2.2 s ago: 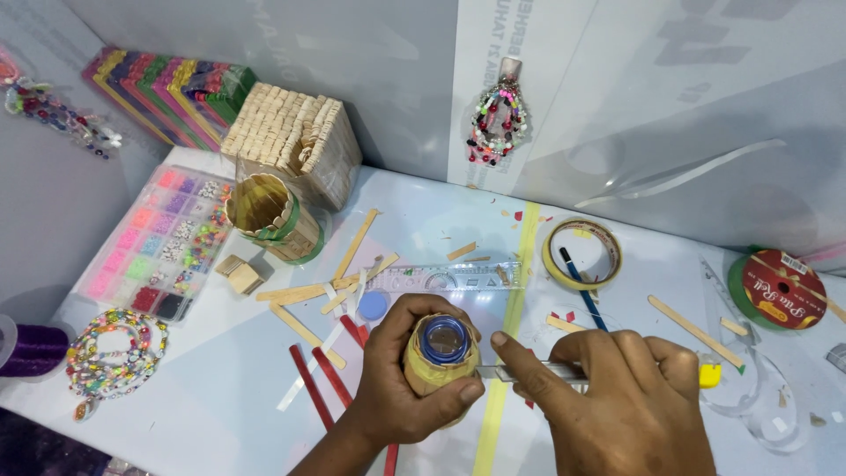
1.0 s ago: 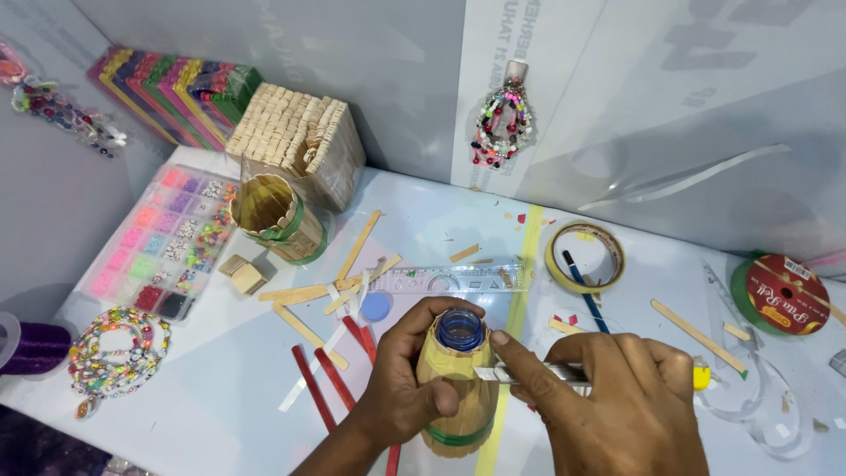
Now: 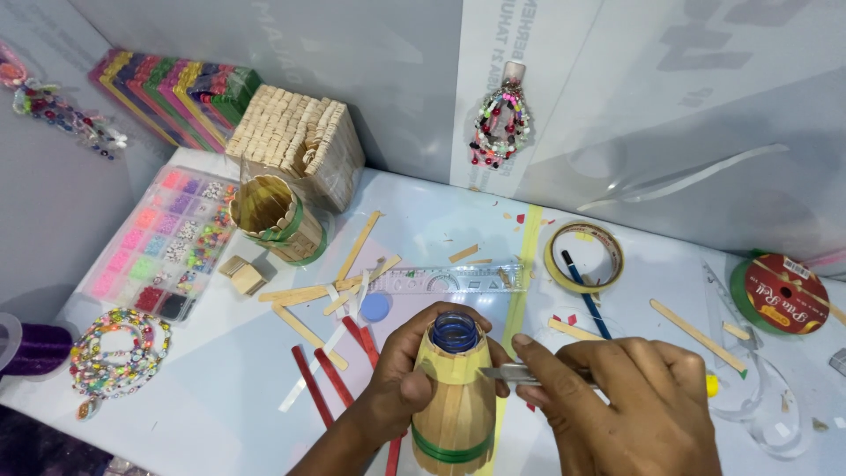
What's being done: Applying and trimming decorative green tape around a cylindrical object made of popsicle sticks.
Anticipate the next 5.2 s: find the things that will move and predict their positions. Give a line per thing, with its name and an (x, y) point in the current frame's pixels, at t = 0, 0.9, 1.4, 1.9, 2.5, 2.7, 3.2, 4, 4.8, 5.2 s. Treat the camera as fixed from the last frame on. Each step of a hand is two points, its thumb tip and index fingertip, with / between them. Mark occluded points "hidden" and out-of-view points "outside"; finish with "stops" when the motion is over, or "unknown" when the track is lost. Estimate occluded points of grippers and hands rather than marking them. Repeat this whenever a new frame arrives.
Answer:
popsicle-stick covered bottle with blue neck: (453, 394) (443, 401) (453, 393) (455, 388) (454, 369) (451, 368) (448, 367) (474, 348) (460, 327) (460, 328)
utility knife with yellow end: (588, 379) (579, 388) (576, 389) (571, 390) (580, 397) (581, 401) (585, 405) (530, 353) (516, 361) (511, 360)
left hand: (415, 381)/(486, 330) (402, 355)/(487, 348) (432, 362)/(495, 327) (443, 373)/(491, 324) (484, 399)/(482, 318) (485, 404)/(477, 323) (487, 405)/(471, 328) (513, 387)/(478, 266) (482, 342)/(478, 299) (483, 341)/(479, 299)
right hand: (527, 375)/(522, 337) (491, 383)/(506, 343) (511, 385)/(514, 344) (509, 378)/(511, 343) (513, 381)/(516, 349) (510, 380)/(512, 353) (517, 379)/(514, 353) (534, 364)/(525, 350) (512, 371)/(509, 329) (507, 370)/(504, 329)

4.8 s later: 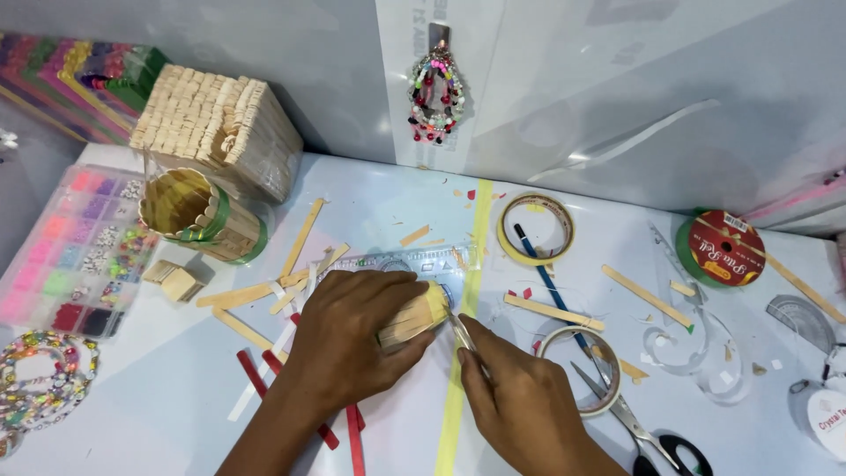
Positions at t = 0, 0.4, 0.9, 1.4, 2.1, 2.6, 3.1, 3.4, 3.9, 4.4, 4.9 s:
popsicle-stick covered bottle with blue neck: (410, 319) (410, 319) (410, 318) (410, 314) (409, 314) (408, 314) (401, 310) stops
utility knife with yellow end: (471, 346) (467, 345) (466, 346) (463, 345) (464, 350) (465, 351) (461, 351) stops
right hand: (467, 357)/(462, 314) (463, 357)/(458, 315) (463, 358)/(458, 317) (460, 359)/(457, 316) (461, 363)/(457, 322) (460, 365)/(459, 322) (457, 362)/(454, 320) (456, 362)/(454, 321) (455, 365)/(452, 324) stops

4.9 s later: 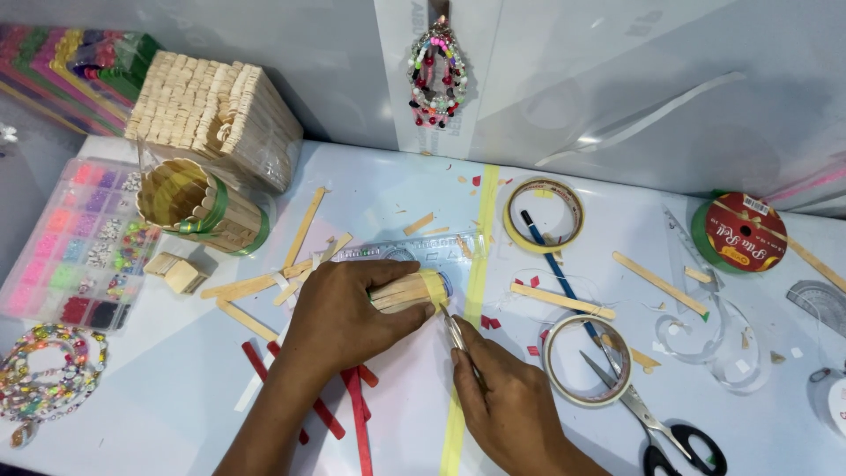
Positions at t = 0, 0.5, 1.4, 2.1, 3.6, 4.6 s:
popsicle-stick covered bottle with blue neck: (400, 296) (398, 294) (396, 294) (396, 308) (403, 317) (403, 320)
utility knife with yellow end: (461, 345) (460, 346) (460, 349) (467, 326) (504, 320) (497, 331)
left hand: (427, 311)/(417, 267) (425, 308)/(415, 269) (421, 306)/(409, 267) (407, 288)/(405, 246) (422, 301)/(416, 265) (424, 305)/(417, 269)
right hand: (460, 359)/(458, 315) (456, 359)/(455, 315) (457, 363)/(455, 321) (479, 348)/(477, 302) (516, 339)/(502, 320) (503, 342)/(485, 331)

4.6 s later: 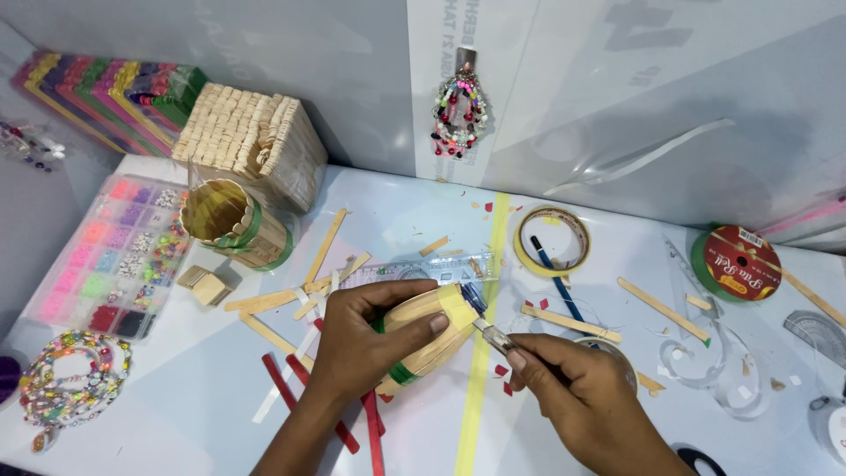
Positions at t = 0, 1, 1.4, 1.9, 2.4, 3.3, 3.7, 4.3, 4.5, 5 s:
popsicle-stick covered bottle with blue neck: (423, 335) (431, 361) (429, 354) (429, 349) (433, 350) (434, 362) (448, 358) (443, 369) (444, 368) (438, 390)
utility knife with yellow end: (510, 348) (532, 364) (531, 359) (525, 363) (525, 367) (529, 375) (540, 376) (540, 381) (542, 382) (524, 361)
left hand: (444, 320)/(436, 287) (451, 343)/(455, 315) (448, 334)/(449, 302) (453, 335)/(448, 303) (457, 336)/(452, 305) (454, 346)/(458, 314) (479, 367)/(476, 313) (476, 371)/(488, 345) (478, 373)/(486, 340) (469, 362)/(486, 351)
right hand: (516, 358)/(498, 348) (528, 366)/(505, 368) (532, 372)/(517, 353) (524, 372)/(514, 369) (520, 370)/(508, 374) (517, 381)/(500, 356) (514, 374)/(513, 379) (503, 377)/(506, 383) (505, 379)/(510, 385) (527, 371)/(511, 343)

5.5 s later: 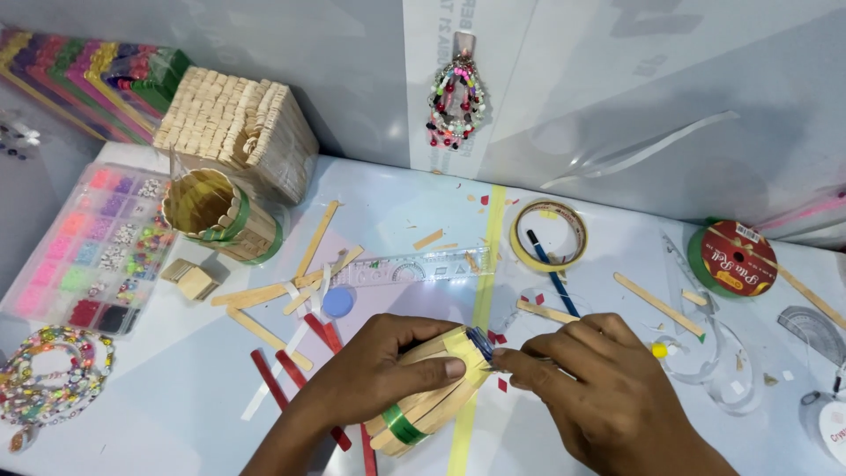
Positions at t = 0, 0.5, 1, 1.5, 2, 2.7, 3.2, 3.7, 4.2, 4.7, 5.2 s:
popsicle-stick covered bottle with blue neck: (428, 390) (425, 395) (425, 400) (422, 402) (423, 401) (425, 395) (437, 361) (434, 346) (436, 344) (430, 359) (428, 353)
utility knife with yellow end: (555, 362) (554, 351) (552, 345) (546, 340) (546, 339) (536, 343) (565, 353) (541, 362) (533, 357) (540, 328) (537, 344)
left hand: (465, 365)/(482, 348) (465, 372)/(486, 354) (470, 386)/(474, 386) (467, 390)/(462, 394) (469, 389)/(462, 393) (466, 379)/(483, 362) (471, 365)/(457, 284) (485, 380)/(453, 288) (483, 372)/(445, 283) (463, 364)/(460, 306) (454, 360)/(456, 296)
right hand: (531, 364)/(497, 355) (532, 353)/(491, 361) (503, 361)/(500, 377) (492, 373)/(489, 369) (496, 368)/(488, 375) (502, 358)/(489, 369) (508, 355)/(522, 354) (488, 347)/(482, 338) (484, 342)/(486, 349) (490, 328)/(486, 329) (474, 338)/(481, 310)

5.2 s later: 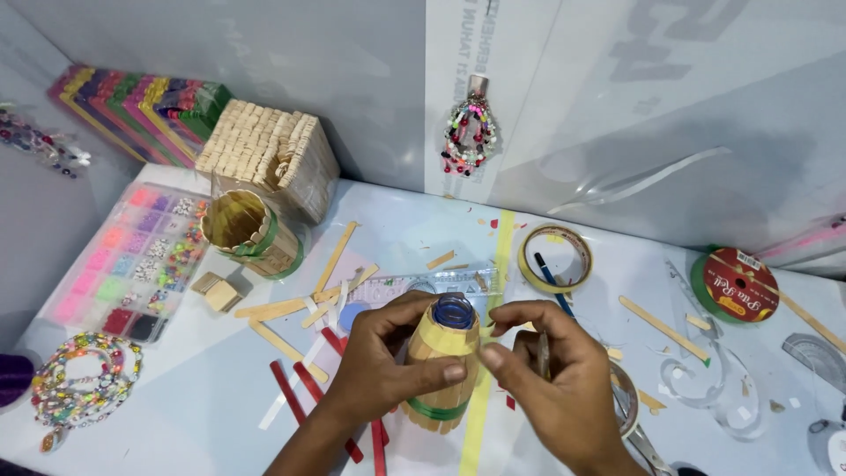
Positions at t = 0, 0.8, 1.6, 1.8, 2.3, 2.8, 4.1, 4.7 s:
popsicle-stick covered bottle with blue neck: (442, 361) (436, 359) (454, 370) (454, 376) (444, 388) (426, 401) (441, 352) (434, 376)
utility knife with yellow end: (543, 357) (556, 354) (563, 337) (575, 330) (583, 325) (564, 336) (567, 323) (571, 324)
strip of yellow masking tape: (486, 332) (486, 316) (482, 325) (485, 328) (499, 326) (482, 350) (488, 309) (487, 322)
left hand: (466, 368)/(468, 309) (414, 306)/(457, 280) (469, 358)/(445, 268) (457, 367)/(453, 271) (432, 370)/(464, 287) (406, 369)/(464, 284) (450, 349)/(464, 285) (415, 361)/(474, 311)
right hand: (484, 350)/(491, 324) (509, 326)/(511, 335) (525, 309)/(524, 322) (538, 298)/(538, 311) (552, 287)/(553, 300) (502, 333)/(524, 325) (508, 313)/(512, 325) (508, 320)/(515, 335)

